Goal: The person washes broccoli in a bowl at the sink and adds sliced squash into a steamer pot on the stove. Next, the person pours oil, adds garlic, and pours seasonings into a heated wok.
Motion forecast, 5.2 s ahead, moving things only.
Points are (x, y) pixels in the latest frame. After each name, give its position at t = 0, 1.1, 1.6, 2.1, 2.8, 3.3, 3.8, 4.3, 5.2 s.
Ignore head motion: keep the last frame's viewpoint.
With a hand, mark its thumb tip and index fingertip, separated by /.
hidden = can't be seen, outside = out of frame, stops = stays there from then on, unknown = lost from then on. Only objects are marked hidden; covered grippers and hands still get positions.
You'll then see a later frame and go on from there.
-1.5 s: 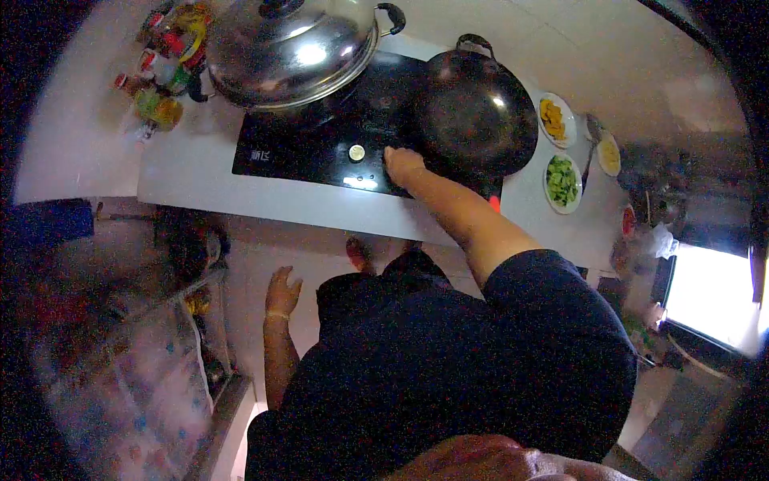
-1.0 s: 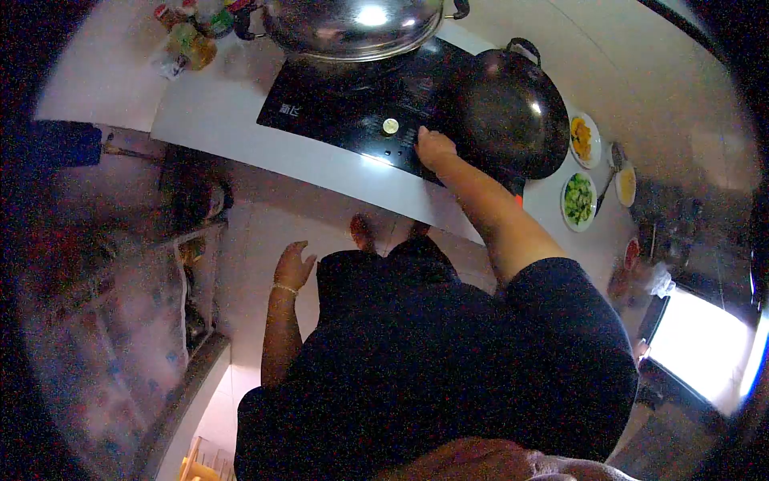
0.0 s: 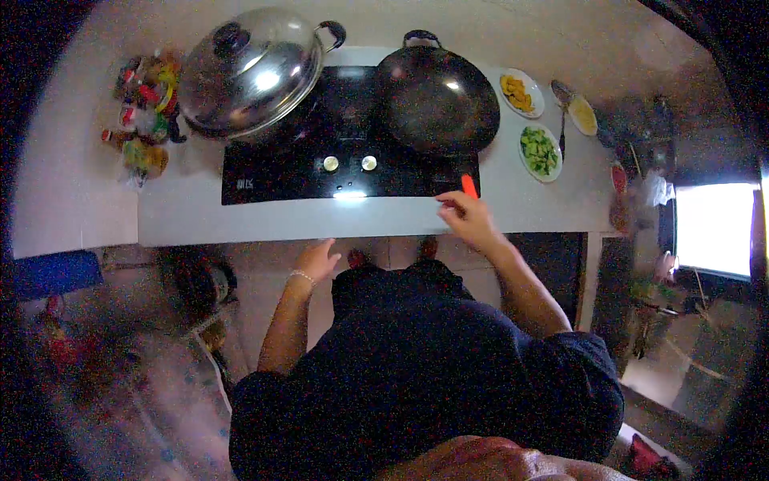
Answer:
left hand: (336, 255)/(330, 242) (465, 197)/(460, 204) (466, 198)/(459, 206) (464, 198)/(457, 206) (344, 109)/(315, 87) unknown
right hand: (442, 212)/(441, 198) (532, 273)/(529, 276) (507, 252)/(507, 251) (569, 186)/(555, 174) (524, 211)/(523, 203) (519, 211)/(517, 202) (519, 221)/(517, 212) (506, 249)/(502, 238) (575, 225)/(561, 218)

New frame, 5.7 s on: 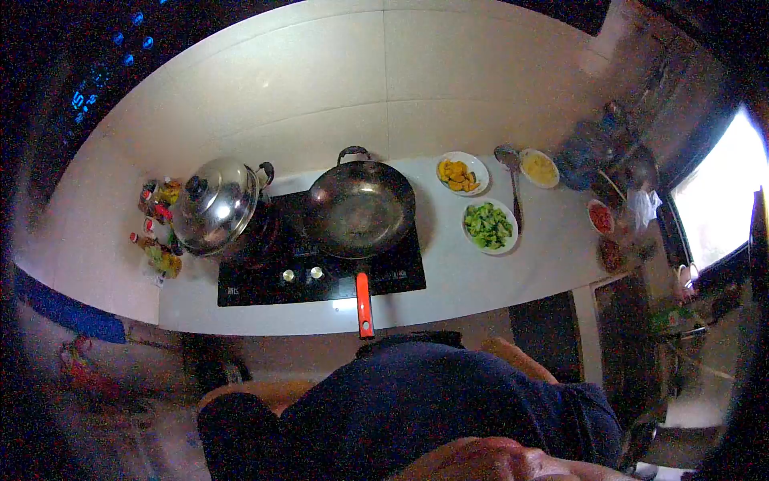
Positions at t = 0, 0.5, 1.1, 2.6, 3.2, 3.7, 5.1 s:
metal spatula with dark handle: (514, 189) (514, 189) (514, 189) (514, 189) (514, 189) (515, 183) (437, 251)
left hand: (343, 389)/(340, 388) (343, 396)/(342, 392) (340, 386)/(342, 380) (369, 310)/(364, 307) (370, 304)/(367, 306) (370, 301)/(364, 302) (365, 315)/(357, 311)
right hand: (472, 352)/(470, 351) (455, 310)/(458, 313) (371, 309)/(365, 309) (476, 338)/(477, 340) (529, 257)/(528, 258) (514, 213)/(520, 212) (459, 293)/(460, 287)

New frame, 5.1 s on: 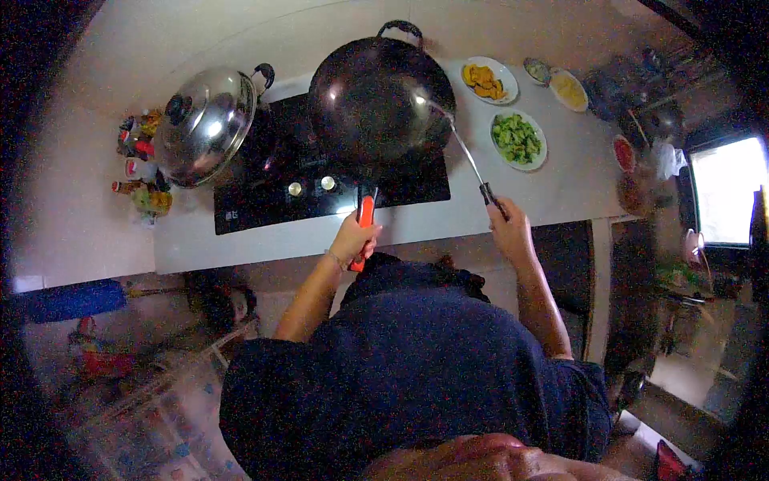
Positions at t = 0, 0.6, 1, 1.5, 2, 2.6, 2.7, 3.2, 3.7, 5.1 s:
black wok with orange handle: (381, 103) (414, 98) (566, 138) (697, 217) (629, 175) (390, 106) (380, 107) (372, 106) (366, 100) (374, 101)
metal spatula with dark handle: (466, 154) (485, 184) (596, 244) (697, 326) (685, 300) (489, 165) (473, 155) (424, 126) (400, 140) (494, 133)
left hand: (381, 227)/(372, 224) (389, 240)/(381, 228) (489, 248)/(479, 225) (634, 260)/(636, 245) (576, 275)/(570, 260) (369, 210)/(362, 207) (362, 207)/(355, 204) (380, 212)/(373, 214) (376, 204)/(372, 210) (378, 221)/(372, 217)
right hand: (492, 205)/(493, 198) (502, 243)/(497, 240) (597, 288)/(603, 268) (684, 361)/(693, 348) (675, 324)/(679, 309) (514, 227)/(511, 208) (501, 213)/(499, 196) (458, 165)/(455, 146) (438, 186)/(432, 160) (499, 195)/(507, 193)

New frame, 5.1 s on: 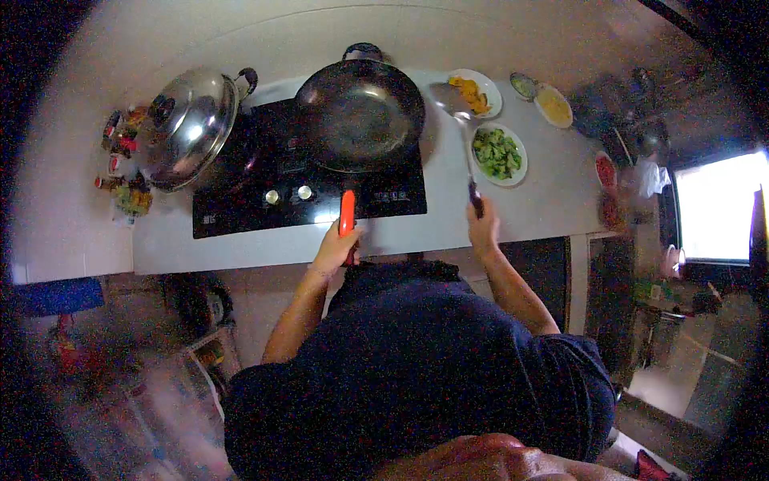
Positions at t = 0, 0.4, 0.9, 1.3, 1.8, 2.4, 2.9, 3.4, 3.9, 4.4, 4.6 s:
black wok with orange handle: (359, 117) (364, 114) (366, 116) (364, 117) (350, 119) (335, 113) (342, 119) (334, 116) (338, 118) (345, 120) (413, 123)
metal spatula with dark handle: (467, 150) (532, 197) (521, 174) (521, 172) (528, 179) stops
left hand: (361, 230)/(354, 226) (361, 227)/(352, 222) (358, 229)/(345, 221) (362, 228)/(350, 223) (360, 228)/(342, 223) (295, 294)/(293, 289) (285, 322)/(285, 325) (295, 324)/(291, 326) (291, 318)/(290, 320) (291, 316)/(291, 320) (290, 304)/(289, 308)
right hand: (468, 205)/(475, 203) (533, 233)/(537, 234) (534, 212)/(536, 207) (535, 206)/(537, 202) (478, 176)/(480, 168) (328, 199)/(336, 204) (345, 218)/(352, 222) (343, 183)/(352, 191) (346, 203)/(353, 208) (374, 219)/(382, 222) (454, 239)/(453, 245)

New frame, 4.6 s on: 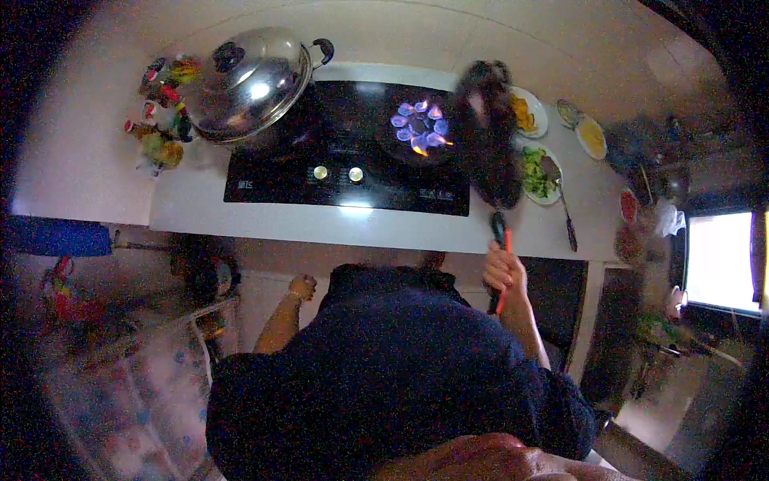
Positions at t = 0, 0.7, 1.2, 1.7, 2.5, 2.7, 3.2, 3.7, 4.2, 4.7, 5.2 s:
black wok with orange handle: (488, 135) (512, 150) (417, 116) (421, 113) stops
left hand: (315, 280)/(313, 284) (388, 232)/(388, 229) (433, 225)/(437, 225) (445, 235)/(444, 215) (437, 218)/(434, 223) stops
right hand: (504, 249)/(502, 253) (497, 256)/(501, 265) (432, 206)/(437, 208) (431, 192)/(421, 203) (414, 203)/(419, 211) stops

